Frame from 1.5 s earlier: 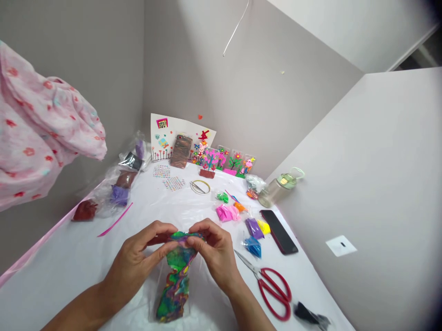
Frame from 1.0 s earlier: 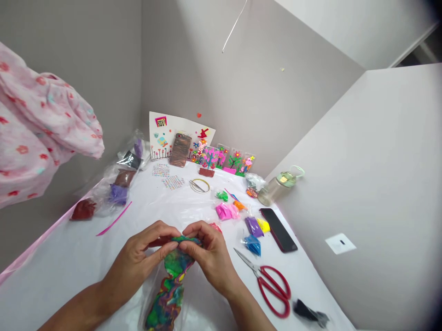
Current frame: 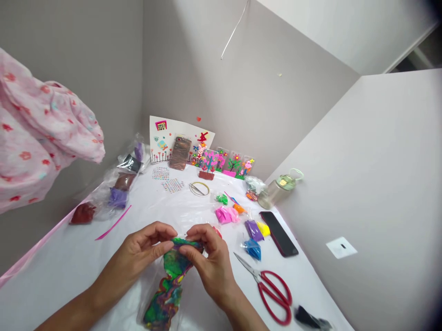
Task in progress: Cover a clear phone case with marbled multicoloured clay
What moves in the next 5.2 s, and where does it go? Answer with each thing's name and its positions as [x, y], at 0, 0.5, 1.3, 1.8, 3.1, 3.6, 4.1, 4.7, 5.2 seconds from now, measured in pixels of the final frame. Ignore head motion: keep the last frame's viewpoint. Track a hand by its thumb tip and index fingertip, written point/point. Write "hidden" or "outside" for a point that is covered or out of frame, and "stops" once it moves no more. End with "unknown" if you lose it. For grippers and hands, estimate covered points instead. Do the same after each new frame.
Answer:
clear phone case with marbled clay: [171, 280] [171, 289] [190, 276] [184, 275] [184, 280] [185, 286] [186, 289] [186, 290] [184, 285]
left hand: [174, 241]/[176, 239] [176, 240]/[172, 251] [170, 273]/[174, 254] [175, 267]/[178, 244] [177, 268]/[165, 269] [177, 268]/[170, 272] [177, 269]/[170, 274] [178, 266]/[170, 273] [180, 262]/[175, 264]
right hand: [181, 247]/[188, 237] [177, 252]/[184, 235] [186, 236]/[190, 235] [173, 271]/[179, 247] [180, 264]/[189, 264] [177, 272]/[186, 268] [177, 274]/[186, 271] [176, 279]/[185, 275] [180, 268]/[183, 272]

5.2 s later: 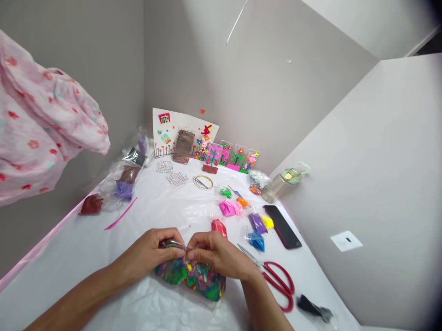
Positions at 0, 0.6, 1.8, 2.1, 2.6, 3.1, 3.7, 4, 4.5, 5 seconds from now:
clear phone case with marbled clay: [191, 273] [190, 260] [197, 271] [194, 264] [182, 270] [182, 272] [183, 275] [183, 273] [184, 274] [176, 271]
left hand: [186, 252]/[181, 253] [183, 239]/[180, 243] [187, 253]/[178, 254] [187, 246]/[181, 246] [182, 237]/[186, 225] [179, 237]/[188, 228] [176, 238]/[190, 230] [182, 232]/[185, 226] [183, 240]/[181, 243] [179, 238]/[187, 228]
right hand: [186, 257]/[189, 261] [181, 242]/[187, 238] [182, 238]/[186, 245] [188, 239]/[186, 225] [184, 237]/[187, 233] [182, 238]/[187, 233] [182, 240]/[187, 233] [182, 237]/[185, 231] [184, 233]/[186, 239] [185, 235]/[184, 234]

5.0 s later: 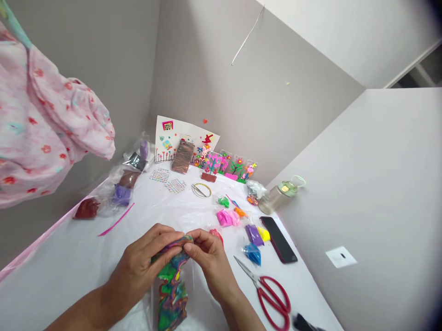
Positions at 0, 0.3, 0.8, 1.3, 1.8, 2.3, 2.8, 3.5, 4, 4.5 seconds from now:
clear phone case with marbled clay: [173, 284] [175, 283] [187, 281] [189, 280] [196, 284] [199, 289] [187, 273] [192, 226] [190, 279] [197, 277]
left hand: [176, 248]/[185, 238] [178, 249]/[188, 236] [180, 250]/[183, 239] [183, 250]/[181, 255] [184, 256]/[185, 262] [181, 260]/[192, 251] [180, 241]/[185, 233] [168, 220]/[173, 211] [169, 244]/[172, 236] [160, 239]/[174, 237]
right hand: [184, 245]/[182, 244] [183, 247]/[181, 245] [184, 250]/[190, 246] [178, 254]/[185, 256] [187, 263]/[185, 268] [189, 261]/[189, 266] [199, 238]/[195, 241] [201, 231]/[194, 229] [193, 261]/[182, 256] [199, 259]/[188, 250]

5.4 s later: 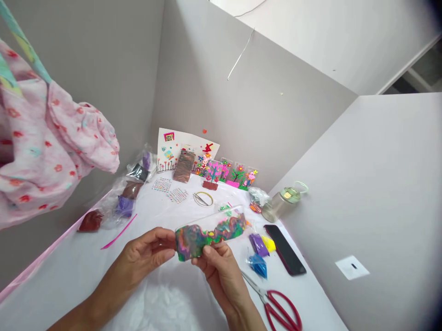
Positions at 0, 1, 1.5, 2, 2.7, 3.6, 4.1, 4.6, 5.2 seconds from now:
clear phone case with marbled clay: [209, 232] [193, 235] [184, 242] [179, 249] [183, 255] [168, 291] [173, 288] [174, 286] [175, 284]
left hand: [176, 248]/[178, 244] [175, 260]/[181, 259] [175, 246]/[182, 249] [182, 258]/[182, 267] [184, 263]/[186, 272] [176, 255]/[182, 243] [176, 256]/[179, 240] [180, 264]/[177, 267] [179, 266]/[180, 261]
right hand: [203, 246]/[201, 242] [196, 246]/[197, 242] [200, 234]/[185, 245] [178, 272]/[194, 264] [194, 252]/[198, 260] [182, 263]/[177, 264] [187, 259]/[182, 261] [183, 270]/[184, 273] [184, 271]/[186, 276]

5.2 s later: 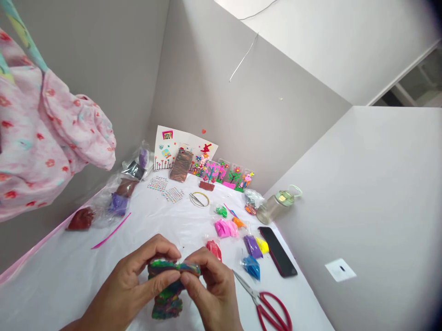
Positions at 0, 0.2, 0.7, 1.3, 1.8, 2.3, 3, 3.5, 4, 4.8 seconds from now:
clear phone case with marbled clay: [170, 287] [172, 293] [172, 297] [175, 294] [175, 295] [173, 288] [175, 284] [177, 275] [174, 274] [168, 281]
left hand: [175, 269]/[176, 264] [172, 269]/[178, 262] [168, 267]/[175, 259] [168, 263]/[174, 257] [170, 263]/[173, 250] [163, 265]/[170, 259] [169, 268]/[171, 251] [171, 268]/[173, 272] [173, 277]/[174, 275] [169, 274]/[175, 254]
right hand: [180, 274]/[182, 279] [185, 272]/[186, 275] [184, 273]/[186, 275] [188, 269]/[188, 271] [190, 267]/[190, 271] [190, 271]/[191, 272] [189, 269]/[190, 271] [184, 273]/[182, 273] [181, 275]/[179, 274] [177, 283]/[173, 280]

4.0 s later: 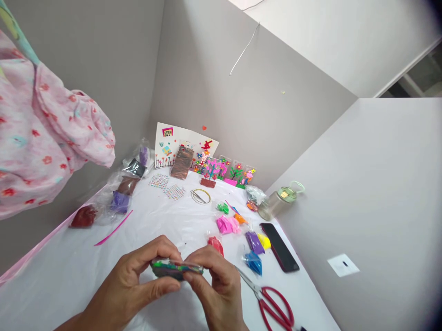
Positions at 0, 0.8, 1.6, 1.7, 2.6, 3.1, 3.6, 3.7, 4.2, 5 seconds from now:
clear phone case with marbled clay: [176, 269] [169, 277] [167, 300] [167, 300] [176, 292] [179, 274] [194, 245] [201, 245] [202, 244] [184, 238]
left hand: [175, 272]/[176, 271] [171, 270]/[176, 251] [164, 265]/[185, 264] [164, 266]/[186, 266] [173, 256]/[178, 242] [174, 252]/[176, 250] [172, 260]/[176, 235] [167, 254]/[169, 223] [167, 257]/[174, 254] [163, 226]/[165, 229]
right hand: [183, 271]/[181, 269] [179, 278]/[175, 275] [169, 284]/[167, 279] [170, 284]/[167, 279] [179, 267]/[177, 273] [185, 264]/[178, 272] [200, 255]/[190, 251] [206, 258]/[194, 250] [205, 261]/[193, 253] [221, 240]/[226, 237]

